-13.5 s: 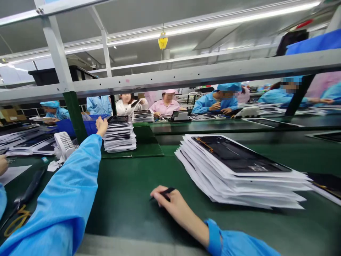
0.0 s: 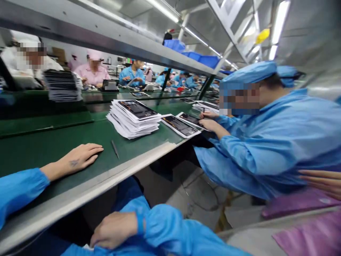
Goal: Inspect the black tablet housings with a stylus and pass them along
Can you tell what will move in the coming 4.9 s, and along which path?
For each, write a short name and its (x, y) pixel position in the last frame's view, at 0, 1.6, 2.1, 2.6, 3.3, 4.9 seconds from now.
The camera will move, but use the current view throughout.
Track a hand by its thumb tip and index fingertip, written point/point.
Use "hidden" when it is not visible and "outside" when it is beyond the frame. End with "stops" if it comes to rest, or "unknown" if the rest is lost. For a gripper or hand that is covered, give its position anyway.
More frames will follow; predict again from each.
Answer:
black stylus: (115, 149) hidden hidden (146, 99) (115, 123) hidden
stack of tablet housings with white sheets: (134, 119) hidden (134, 120) (129, 120) (120, 121) (120, 121)
black tablet housing on white sheet: (137, 109) hidden (132, 110) (127, 110) (118, 110) (73, 137)

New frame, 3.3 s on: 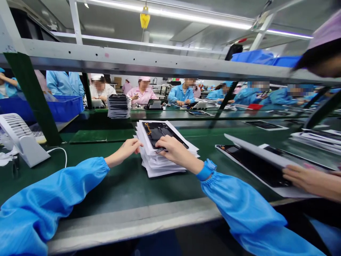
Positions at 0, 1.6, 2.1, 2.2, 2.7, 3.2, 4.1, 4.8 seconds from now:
black stylus: (160, 150) hidden (133, 244) (127, 245) outside (140, 246) (113, 231) (111, 245)
black tablet housing on white sheet: (164, 135) (122, 159) (126, 187) (126, 188) (128, 184) stops
left hand: (144, 142)/(143, 147) (106, 175)/(106, 173) (95, 205)/(98, 182) (93, 203)/(100, 193) (102, 214)/(104, 216) (103, 212)/(102, 220) (101, 215)/(105, 212) (95, 220)/(101, 219)

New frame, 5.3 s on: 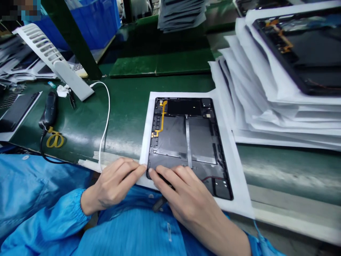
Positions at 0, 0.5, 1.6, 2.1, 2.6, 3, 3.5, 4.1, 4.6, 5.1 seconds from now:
black stylus: (160, 203) (163, 204) hidden hidden hidden hidden (210, 230) (195, 241) (182, 187) (181, 195)
left hand: (135, 175)/(147, 167) (140, 183)/(150, 170) (146, 175)/(155, 154) (147, 176)/(154, 157) (148, 176)/(156, 157) (145, 174)/(154, 157) (131, 177)/(145, 171) (135, 177)/(150, 171) (147, 183)/(157, 173) (138, 182)/(150, 174)
right hand: (168, 182)/(150, 173) (155, 186)/(149, 172) (175, 180)/(149, 169) (173, 177)/(151, 170) (158, 179)/(150, 174) (153, 175)/(153, 177) (220, 249)/(166, 194) (178, 196)/(165, 186) (159, 173)/(151, 175) (160, 179)/(152, 179)

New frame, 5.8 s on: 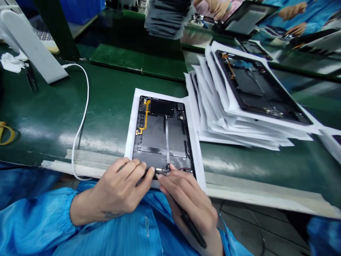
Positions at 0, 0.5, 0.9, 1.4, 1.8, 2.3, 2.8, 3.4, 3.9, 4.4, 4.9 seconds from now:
black stylus: (186, 219) (224, 195) (226, 197) (241, 161) (251, 138) (261, 113) (258, 110) (247, 107) (242, 113) (221, 160) (192, 228)
black tablet housing on white sheet: (164, 137) (164, 137) (159, 134) (174, 23) (173, 47) (171, 49) stops
black tablet housing on white sheet: (258, 85) (258, 85) (258, 85) (258, 85) (258, 85) (258, 85) (258, 85) (254, 83) (255, 84) (238, 86) (162, 141)
left hand: (146, 178)/(153, 169) (127, 144)/(133, 118) (159, 124)/(150, 123) outside/(166, 1) (182, 19)/(175, 10) (224, 93)/(210, 98) (219, 93)/(208, 99) (227, 86)/(218, 97) (231, 84)/(219, 93) (262, 70)/(247, 79) (142, 141)/(142, 124)
right hand: (164, 187)/(155, 184) (191, 176)/(186, 175) (195, 180)/(188, 184) unknown

